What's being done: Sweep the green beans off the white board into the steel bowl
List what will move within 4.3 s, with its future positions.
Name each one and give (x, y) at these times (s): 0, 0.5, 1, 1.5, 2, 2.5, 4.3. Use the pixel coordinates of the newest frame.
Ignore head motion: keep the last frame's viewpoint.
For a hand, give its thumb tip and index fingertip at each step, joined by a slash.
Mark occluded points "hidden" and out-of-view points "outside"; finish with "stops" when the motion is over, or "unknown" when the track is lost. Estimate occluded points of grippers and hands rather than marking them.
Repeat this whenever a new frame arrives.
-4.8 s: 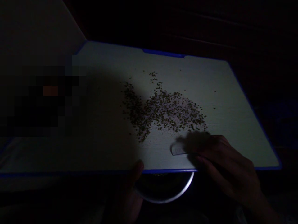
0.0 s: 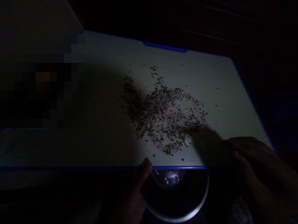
steel bowl: (174, 190) (172, 187) (173, 187) (173, 187) (173, 187) (174, 187) (173, 176)
metal spoon: (219, 142) (215, 141) (211, 144) (204, 151) (192, 166) (197, 155) (187, 158)
left hand: (145, 159)/(151, 148) (149, 157)/(149, 144) (148, 157)/(155, 147) (145, 157)/(154, 146) (147, 158)/(155, 151) (146, 159)/(156, 149) (152, 152)/(159, 150)
right hand: (227, 154)/(225, 150) (221, 151)/(214, 146) (211, 152)/(204, 147) (208, 157)/(203, 153) (206, 171)/(198, 169) (203, 163)/(195, 158) (197, 161)/(191, 162)

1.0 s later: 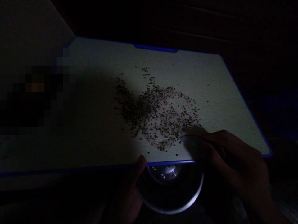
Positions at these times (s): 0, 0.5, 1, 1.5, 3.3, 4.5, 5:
steel bowl: (169, 182) (170, 182) (169, 183) (170, 182) (170, 172) (165, 180) (163, 180)
metal spoon: (201, 138) (195, 144) (184, 160) (188, 149) (180, 153) (158, 146) (157, 159)
left hand: (143, 155)/(152, 146) (141, 156)/(150, 145) (143, 156)/(152, 150) (142, 157)/(153, 148) (149, 150)/(156, 149) (145, 154)/(151, 147) (143, 155)/(149, 154)
right hand: (202, 145)/(195, 141) (199, 150)/(194, 147) (197, 163)/(189, 162) (194, 156)/(186, 151) (189, 154)/(183, 156) (171, 155)/(163, 152) (166, 165)/(157, 164)

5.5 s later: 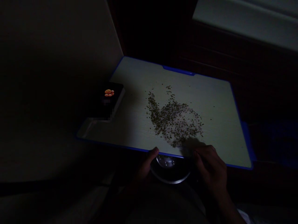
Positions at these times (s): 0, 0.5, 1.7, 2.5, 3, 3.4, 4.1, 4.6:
steel bowl: (170, 168) (170, 168) (169, 168) (171, 168) (173, 169) (177, 171) (182, 174) (185, 175)
metal spoon: (192, 150) (190, 145) (180, 155) (205, 133) (210, 127) (196, 133) (203, 140) (197, 147)
left hand: (153, 147)/(157, 145) (157, 147)/(158, 144) (159, 147)/(162, 147) (155, 147)/(158, 144) (158, 147)/(158, 143) (157, 148)/(160, 145) (164, 151)/(165, 148) (171, 152)/(173, 148)
right hand: (194, 155)/(191, 154) (192, 152)/(189, 148) (186, 160)/(181, 158) (209, 143)/(205, 139) (211, 133)/(208, 128) (196, 139)/(191, 135) (209, 149)/(203, 144) (204, 155)/(198, 150)

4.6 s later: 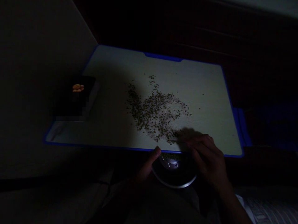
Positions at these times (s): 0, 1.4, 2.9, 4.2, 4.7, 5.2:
metal spoon: (183, 140) (193, 150) (190, 147) (194, 144) (191, 143) (191, 151)
right hand: (191, 148)/(184, 143) (202, 156)/(196, 153) (200, 154)/(194, 152) (201, 152)/(195, 149) (198, 152)/(192, 148) (197, 156)/(192, 154)

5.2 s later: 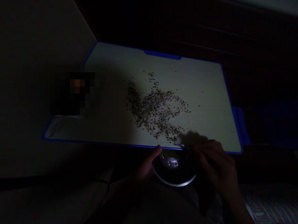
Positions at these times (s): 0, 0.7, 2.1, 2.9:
metal spoon: (190, 147) (189, 145) (184, 148) (179, 146)
right hand: (197, 153)/(191, 150) (197, 150)/(190, 148) (193, 154)/(187, 150) (188, 153)/(180, 149)

